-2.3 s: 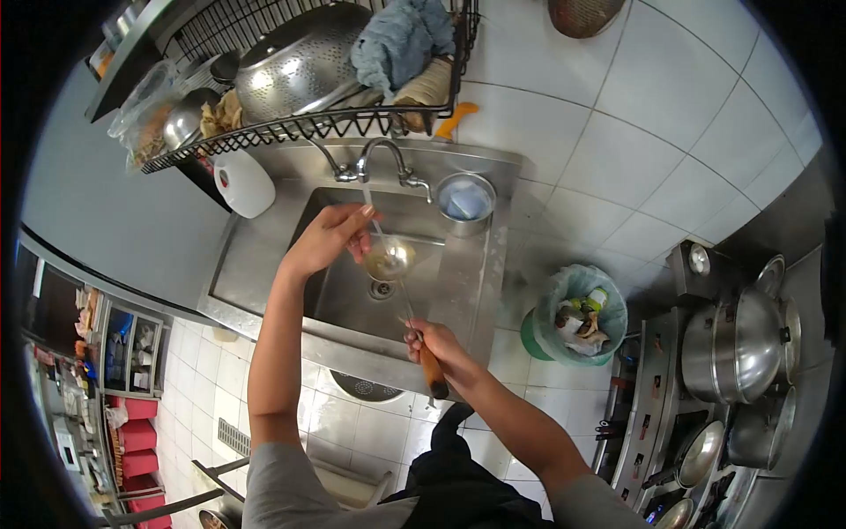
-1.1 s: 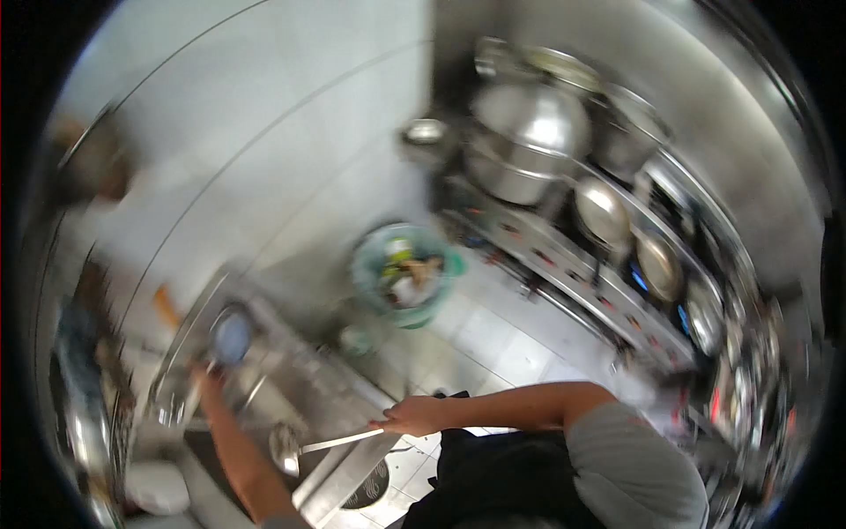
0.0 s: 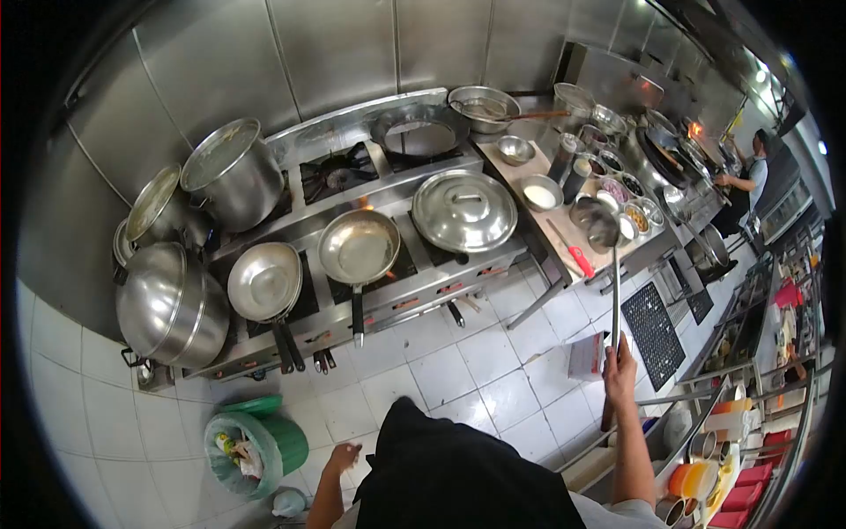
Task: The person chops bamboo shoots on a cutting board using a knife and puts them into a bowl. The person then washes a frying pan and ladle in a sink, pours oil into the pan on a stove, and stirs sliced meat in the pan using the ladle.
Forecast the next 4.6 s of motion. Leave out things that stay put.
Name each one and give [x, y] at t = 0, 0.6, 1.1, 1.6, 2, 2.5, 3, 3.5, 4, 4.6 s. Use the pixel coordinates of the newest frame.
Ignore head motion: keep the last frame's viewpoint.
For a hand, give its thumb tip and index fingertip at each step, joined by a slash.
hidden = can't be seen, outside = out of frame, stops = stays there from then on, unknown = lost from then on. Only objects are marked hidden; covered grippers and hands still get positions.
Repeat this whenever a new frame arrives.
steel ladle with wooden handle: [615, 298] [469, 134] [454, 137] [460, 122] [444, 158] [396, 240] [393, 258] [394, 227] [458, 142] [457, 140]
left hand: [360, 446]/[358, 454] [366, 401]/[366, 408] [379, 410]/[379, 413] [338, 363]/[353, 371] [352, 316]/[352, 324] [364, 320]/[365, 323] [363, 328]/[367, 329] [349, 359]/[354, 364] [368, 409]/[367, 414] [375, 415]/[371, 412]
right hand: [606, 351]/[615, 332] [477, 148]/[477, 154] [459, 148]/[460, 153] [473, 128]/[475, 133] [469, 159]/[462, 166] [409, 257]/[413, 262] [403, 273]/[408, 272] [415, 238]/[412, 242] [463, 157]/[463, 162] [464, 152]/[463, 157]

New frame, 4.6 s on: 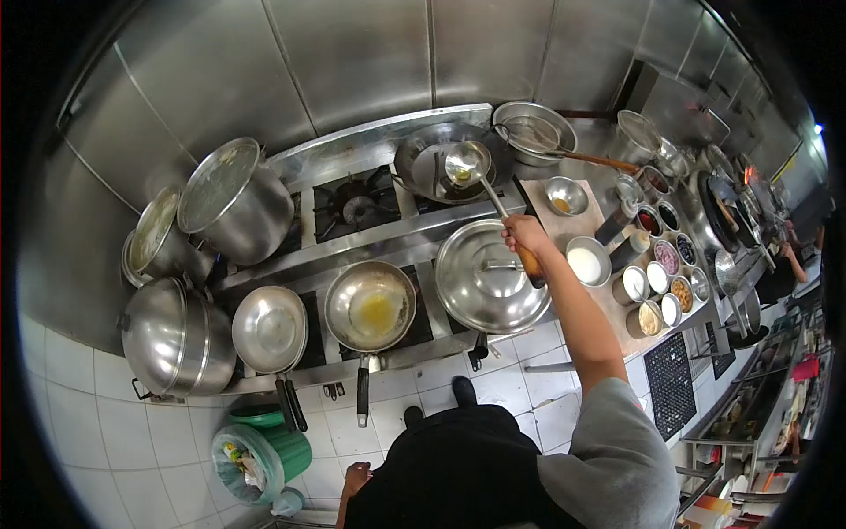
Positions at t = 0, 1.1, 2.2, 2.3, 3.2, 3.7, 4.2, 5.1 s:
steel ladle with wooden handle: [496, 202] [421, 398] outside outside outside [420, 409] [407, 375] [414, 372]
steel meat bowl: hidden hidden hidden hidden outside [324, 320] [297, 366] [253, 449]
sliced meat: hidden hidden outside outside [490, 459] [337, 299] [363, 325] [363, 325]
left hand: [373, 470]/[369, 466] [409, 521]/[421, 510] outside outside [443, 455]/[449, 445] [317, 299]/[313, 295] [322, 305]/[322, 297] [282, 434]/[282, 428]
right hand: [503, 220]/[500, 225] [424, 424]/[420, 421] outside outside outside [430, 451]/[433, 428] [420, 415]/[428, 390] [444, 410]/[433, 397]

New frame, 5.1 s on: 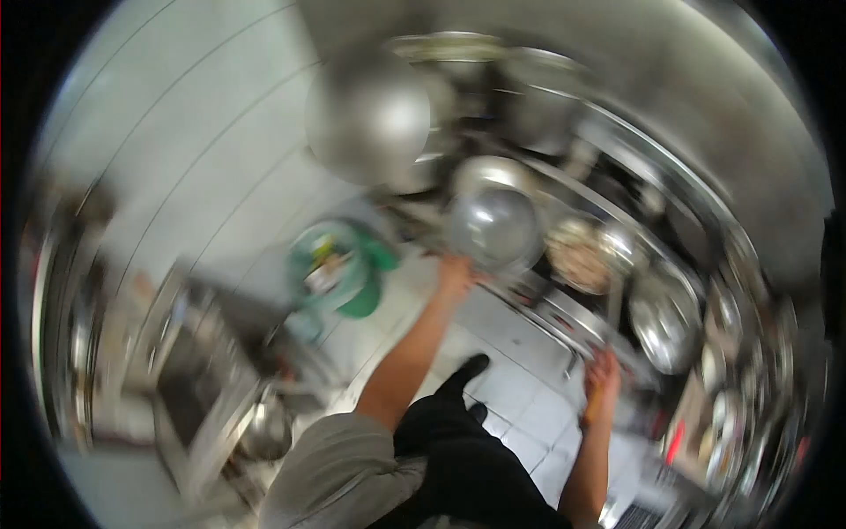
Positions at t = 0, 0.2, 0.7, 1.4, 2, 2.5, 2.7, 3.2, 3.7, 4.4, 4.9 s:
steel ladle with wooden handle: [613, 311] [583, 342] [374, 357] [433, 406] [601, 330] [599, 293] [622, 281] [634, 297] [630, 277] [634, 289] [599, 303]
steel frying pan with black handle: [578, 255] [578, 255] [578, 255] [578, 255] [578, 255] [587, 252] [585, 253] [586, 254] [609, 228] [592, 250] [585, 256]
steel meat bowl: [494, 230] [334, 330] [186, 387] hidden hidden hidden hidden hidden hidden hidden hidden
sliced meat: [576, 255] [576, 255] [576, 255] [576, 255] [576, 255] [591, 247] [587, 251] [580, 261] [620, 212] [588, 252] [578, 259]
left hand: [468, 257]/[467, 255] [335, 341]/[335, 339] [211, 404]/[200, 408] [193, 359]/[188, 361] [507, 307]/[500, 303] [556, 301]/[546, 305] [551, 302]/[542, 304] [558, 304]/[548, 305] [575, 292]/[565, 294] [555, 299]/[547, 299] [556, 308]/[547, 308]
right hand: [605, 355]/[601, 342] [583, 382]/[574, 364] [397, 393]/[392, 384] [433, 442]/[434, 436] [596, 362]/[605, 349] [598, 326]/[609, 311] [615, 313]/[627, 297] [639, 333]/[644, 314] [629, 325]/[641, 301] [634, 328]/[644, 306] [593, 318]/[598, 316]

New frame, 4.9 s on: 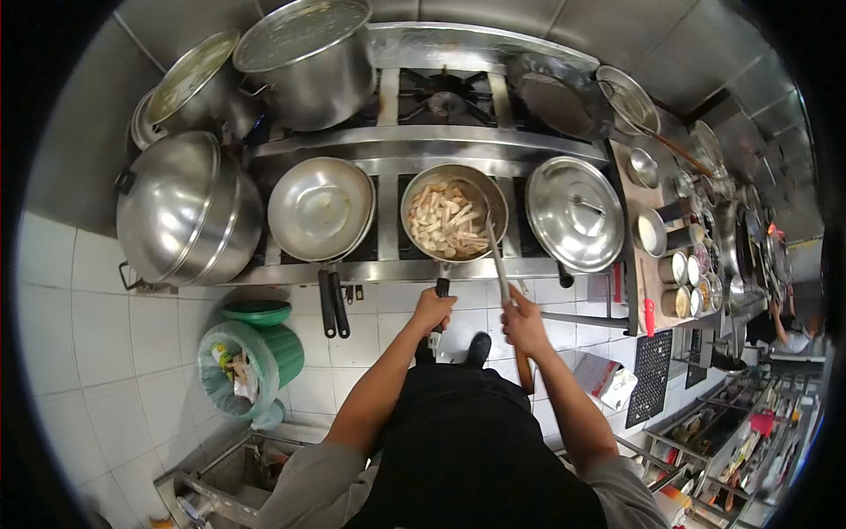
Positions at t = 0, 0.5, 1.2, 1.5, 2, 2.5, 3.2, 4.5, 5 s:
steel ladle with wooden handle: [501, 275] [492, 258] [522, 278] [510, 258] [505, 242] [517, 232] [527, 269] [523, 269] [540, 239]
steel frying pan with black handle: [453, 216] [455, 213] [454, 214] [454, 214] [455, 214] [453, 215] [456, 210] [465, 181] [455, 201]
sliced meat: [447, 221] [457, 222] [453, 214] [455, 210] [452, 216] [456, 222] [453, 224] [464, 180] [455, 205]
left hand: [456, 298]/[447, 304] [449, 295]/[436, 300] [447, 295]/[435, 301] [448, 295]/[437, 302] [447, 296]/[436, 301] [452, 297]/[442, 300] [453, 294]/[444, 299] [451, 274]/[442, 278] [447, 287]/[438, 292]
right hand: [504, 302]/[507, 287] [531, 294]/[519, 263] [540, 318]/[541, 287] [532, 291]/[532, 266] [516, 282]/[521, 254] [529, 272]/[535, 246] [544, 318]/[547, 290] [548, 313]/[548, 283] [557, 281]/[560, 251]

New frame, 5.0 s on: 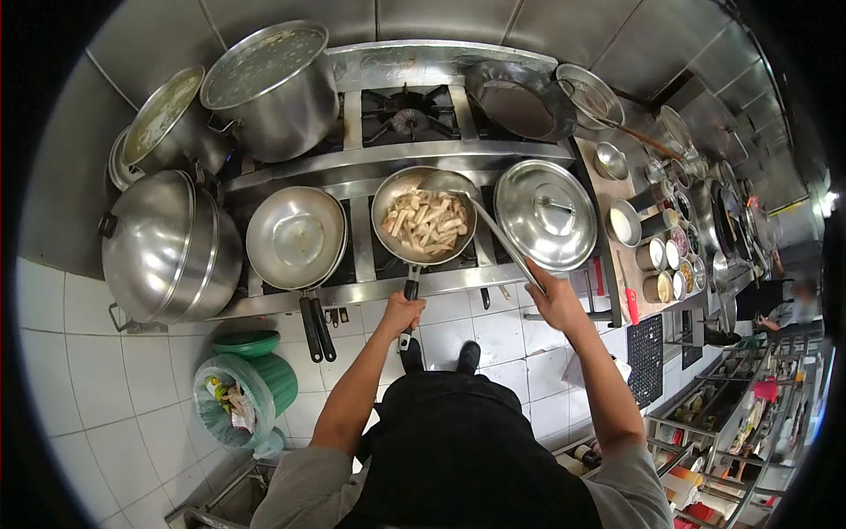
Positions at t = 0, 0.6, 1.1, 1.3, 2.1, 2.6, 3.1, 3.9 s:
steel ladle with wooden handle: [508, 246] [487, 234] [485, 277] [492, 275] [500, 290] [501, 256] [506, 260] [545, 205]
steel frying pan with black handle: [424, 217] [422, 224] [424, 222] [424, 222] [430, 207] [432, 226] [428, 220] [562, 237]
left hand: [425, 302]/[416, 307] [424, 290]/[418, 309] [428, 289]/[420, 306] [432, 299]/[422, 309] [430, 300]/[421, 305] [427, 308]/[419, 312] [413, 288]/[406, 294] [546, 227]/[541, 246]
right hand: [529, 285]/[528, 256] [509, 267]/[507, 238] [499, 314]/[500, 290] [510, 316]/[510, 288] [529, 327]/[525, 295] [521, 298]/[520, 268] [522, 308]/[525, 275] [666, 312]/[672, 311]

